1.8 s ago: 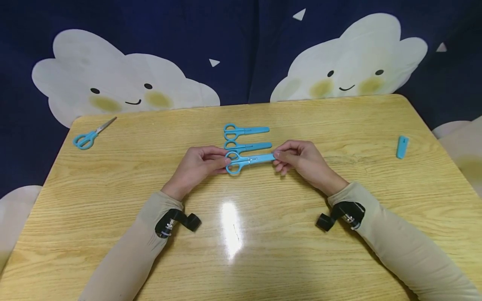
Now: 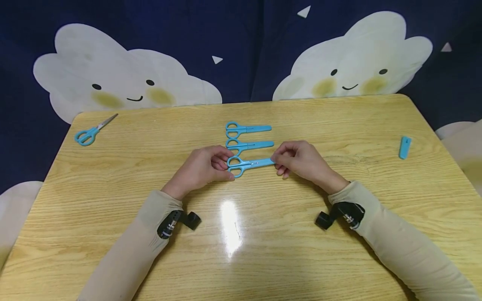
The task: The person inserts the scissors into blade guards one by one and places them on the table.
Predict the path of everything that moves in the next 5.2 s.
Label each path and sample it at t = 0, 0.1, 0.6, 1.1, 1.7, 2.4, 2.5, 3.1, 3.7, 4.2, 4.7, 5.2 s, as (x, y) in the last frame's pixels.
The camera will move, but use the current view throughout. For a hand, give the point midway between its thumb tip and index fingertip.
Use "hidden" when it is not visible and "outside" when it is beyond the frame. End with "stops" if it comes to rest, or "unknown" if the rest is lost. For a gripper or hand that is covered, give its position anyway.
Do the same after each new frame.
left hand: (236, 167) (236, 167) (236, 167) (236, 167) (236, 166) (236, 167) (236, 167) (237, 168) (237, 167) (237, 167) (237, 167) (225, 155)

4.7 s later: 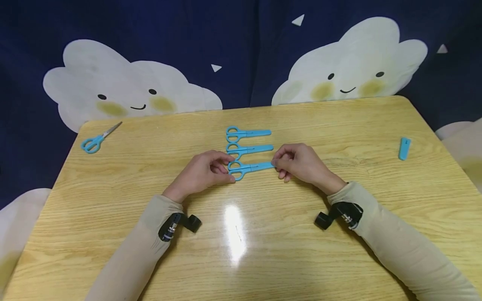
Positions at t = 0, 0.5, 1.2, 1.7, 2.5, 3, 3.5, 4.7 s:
left hand: (237, 170) (225, 158) (191, 147) (153, 135) (83, 133) (81, 140) (77, 140) (101, 145)

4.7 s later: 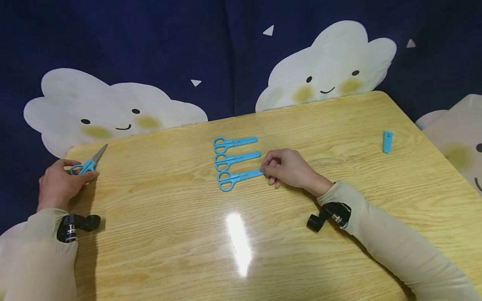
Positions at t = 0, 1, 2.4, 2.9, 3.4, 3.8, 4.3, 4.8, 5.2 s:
blue-handled scissors: (91, 164) (93, 161) (137, 154) (151, 156) (168, 156) (182, 159) (191, 164) (203, 166) (209, 169)
left hand: (87, 168) (90, 166) (128, 159) (137, 160) (152, 161) (166, 163) (175, 166) (188, 166) (194, 169)

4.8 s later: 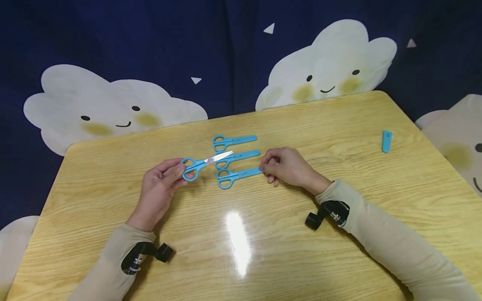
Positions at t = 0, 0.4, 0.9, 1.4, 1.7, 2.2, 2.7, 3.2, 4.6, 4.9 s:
blue-handled scissors: (203, 164) (209, 167) (214, 171) (217, 171) (217, 172) (218, 174) (225, 175) (231, 176) (234, 178) (234, 178)
left hand: (187, 164) (193, 167) (200, 172) (202, 174) (203, 176) (203, 176) (211, 177) (217, 175) stops
right hand: (262, 168) (262, 168) (262, 167) (262, 167) (262, 167) (262, 167) (262, 167) (262, 166) (269, 158) (272, 153)

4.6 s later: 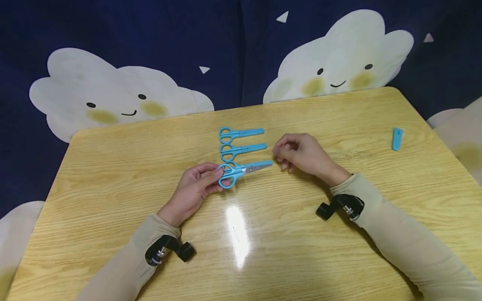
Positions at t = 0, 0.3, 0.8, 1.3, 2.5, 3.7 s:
right hand: (277, 152) (280, 148) (291, 138) (306, 127) (357, 106) unknown

